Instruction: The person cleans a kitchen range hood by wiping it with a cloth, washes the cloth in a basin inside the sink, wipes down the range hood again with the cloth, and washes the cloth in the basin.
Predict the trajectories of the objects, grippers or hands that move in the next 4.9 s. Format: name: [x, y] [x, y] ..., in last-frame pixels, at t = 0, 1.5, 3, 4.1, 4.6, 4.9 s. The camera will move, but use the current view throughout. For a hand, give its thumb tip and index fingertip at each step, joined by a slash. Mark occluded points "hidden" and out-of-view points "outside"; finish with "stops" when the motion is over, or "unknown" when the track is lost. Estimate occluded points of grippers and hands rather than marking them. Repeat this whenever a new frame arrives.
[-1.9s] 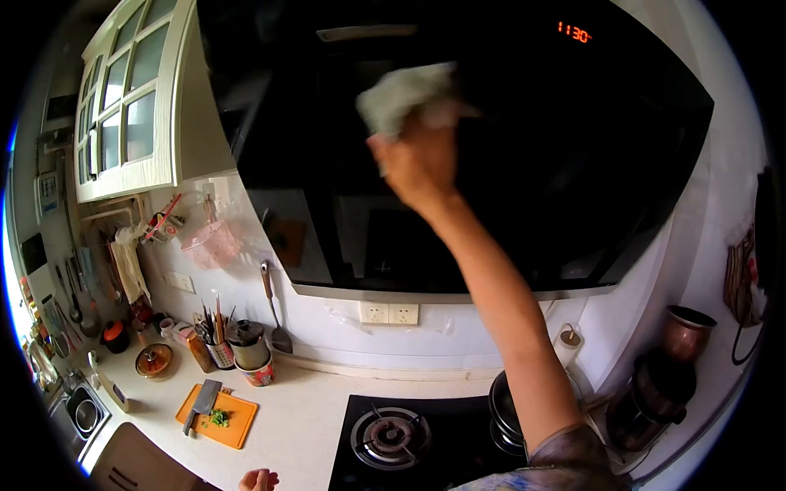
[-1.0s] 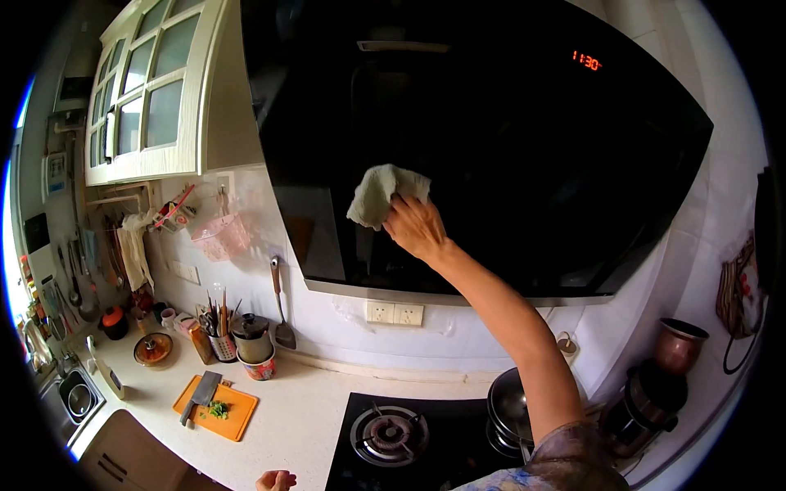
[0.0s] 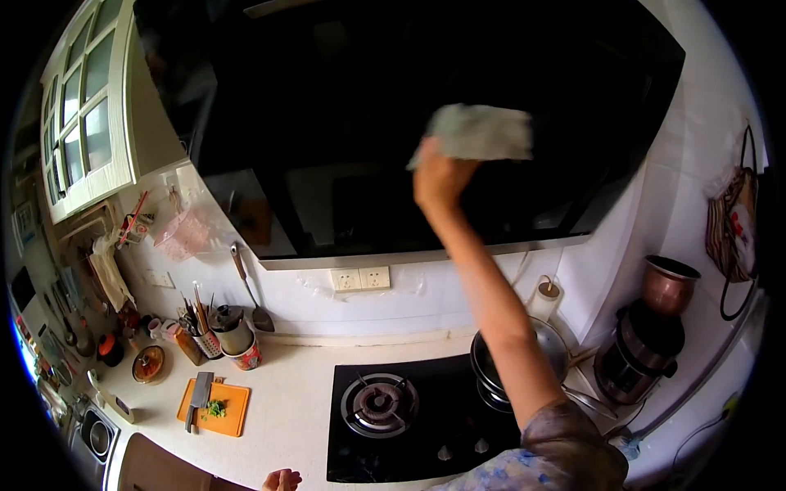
grey cleaning cloth: [476, 133] [412, 187] [441, 214] [413, 208] [398, 195] [396, 200]
left hand: [286, 470]/[290, 469] [287, 473]/[289, 472] [312, 474]/[314, 472] [307, 470]/[310, 469] stops
right hand: [431, 142]/[448, 127] [417, 210]/[416, 206] [440, 228]/[439, 215] [408, 218]/[407, 211] [402, 218]/[402, 214] [401, 226]/[398, 219]

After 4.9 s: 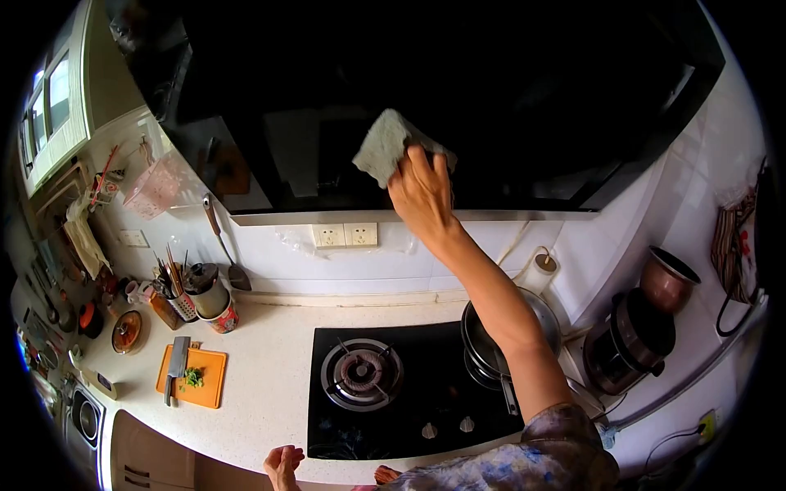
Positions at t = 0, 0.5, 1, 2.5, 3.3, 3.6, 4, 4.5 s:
grey cleaning cloth: [395, 147] [402, 170] [311, 159] [433, 185] [457, 153] [568, 197] [560, 79] [586, 156]
left hand: [288, 447]/[292, 445] [286, 451]/[290, 448] [282, 454]/[286, 451] [288, 459]/[292, 458] [303, 453]/[306, 452] [291, 467]/[294, 467] [311, 453]/[313, 454] [320, 452]/[321, 452]
right hand: [399, 179]/[396, 171] [400, 187]/[398, 173] [322, 170]/[318, 162] [444, 195]/[430, 182] [458, 176]/[456, 164] [548, 182]/[546, 182] [543, 103]/[557, 90] [560, 152]/[568, 143]

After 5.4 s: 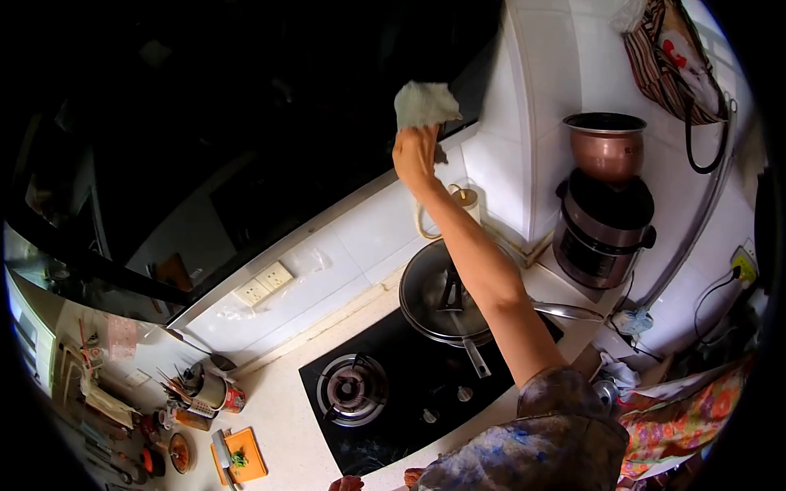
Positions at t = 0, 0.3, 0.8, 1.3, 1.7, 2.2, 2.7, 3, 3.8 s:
grey cleaning cloth: [425, 108] [427, 100] [424, 94] [404, 132] [402, 334] [304, 349] [402, 109] [335, 160] [271, 12]
left hand: [352, 479]/[353, 477] [353, 482]/[351, 479] [346, 475]/[353, 476] [350, 475]/[356, 474] [322, 442]/[313, 432] [290, 368]/[314, 339] [309, 449]/[316, 442] [315, 444]/[320, 436] [317, 453]/[323, 447]
right hand: [400, 136]/[399, 131] [405, 131]/[404, 134] [408, 128]/[407, 129] [386, 168]/[386, 169] [378, 327]/[378, 323] [319, 372]/[297, 344] [374, 132]/[388, 108] [335, 177]/[335, 154] [260, 50]/[246, 26]

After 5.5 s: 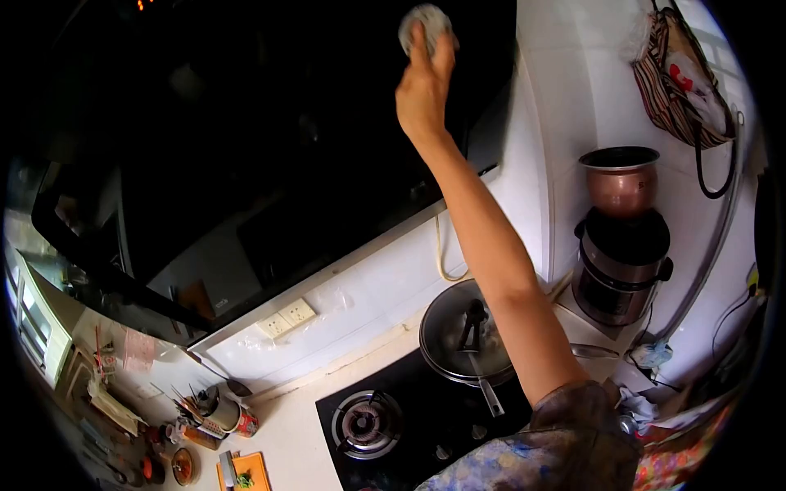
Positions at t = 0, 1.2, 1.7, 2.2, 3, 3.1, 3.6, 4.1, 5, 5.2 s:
grey cleaning cloth: [426, 33] [265, 287] [256, 259] [271, 386] [203, 262] [181, 253] [212, 227] [242, 284] [314, 213] [255, 230]
left hand: outside/[365, 490] outside outside [274, 387]/[273, 372] [213, 267]/[211, 257] [190, 255]/[184, 247] [224, 238]/[222, 219] [247, 295]/[252, 281] [315, 233]/[314, 224] [260, 243]/[261, 226]
right hand: [420, 77]/[421, 42] [257, 307]/[264, 291] [247, 269]/[257, 271] [291, 403]/[269, 376] [433, 403]/[429, 396] [426, 391]/[422, 384] [399, 373]/[395, 365] [447, 379]/[442, 376] [477, 375]/[469, 373] [471, 381]/[466, 378]

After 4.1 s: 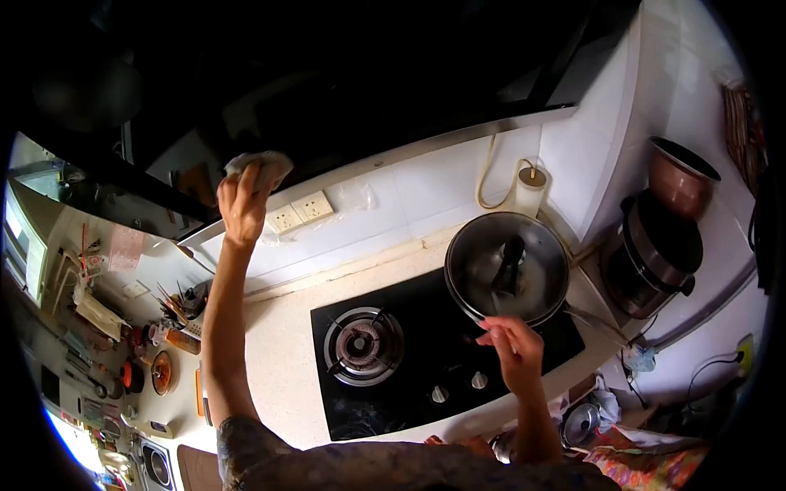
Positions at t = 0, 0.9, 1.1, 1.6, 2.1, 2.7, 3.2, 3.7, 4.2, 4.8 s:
grey cleaning cloth: [260, 168] [375, 91] [293, 98] [406, 141] [432, 119] [415, 104] [325, 136] [445, 101] [424, 103] outside
left hand: [264, 184]/[274, 165] [371, 116]/[373, 104] [296, 116]/[303, 95] [400, 152]/[421, 132] [326, 332]/[323, 290] [287, 402]/[294, 400] [292, 403]/[297, 399] [289, 424]/[296, 421] [293, 420]/[299, 419] [291, 419]/[294, 413]
right hand: [495, 329]/[489, 323] [527, 331]/[518, 326] [521, 337]/[513, 331] [495, 283]/[490, 263] [431, 127]/[447, 98] [396, 107]/[409, 90] [333, 129]/[346, 120] [439, 102]/[457, 82] [418, 107]/[435, 87] outside

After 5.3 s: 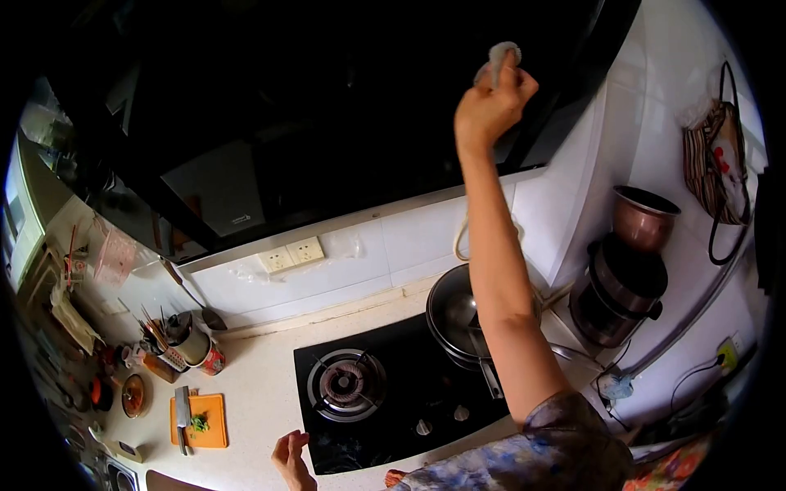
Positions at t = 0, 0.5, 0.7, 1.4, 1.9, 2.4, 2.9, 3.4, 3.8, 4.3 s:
grey cleaning cloth: [500, 64] [474, 88] [364, 142] [471, 152] [219, 212] [230, 186] [386, 86] [328, 169] [299, 195] [269, 161]
left hand: [296, 435]/[300, 430] [276, 448]/[284, 446] [273, 447]/[281, 445] [276, 457]/[283, 456] [265, 458]/[273, 455] [269, 462]/[272, 458] [273, 461]/[278, 456] [283, 452]/[294, 452] stops
right hand: [480, 75]/[500, 51] [450, 94]/[473, 79] [350, 151]/[369, 143] [449, 159]/[477, 147] [237, 224]/[230, 207] [239, 201]/[230, 187] [373, 120]/[366, 89] [340, 181]/[317, 160] [312, 194]/[288, 184] [283, 171]/[260, 161]

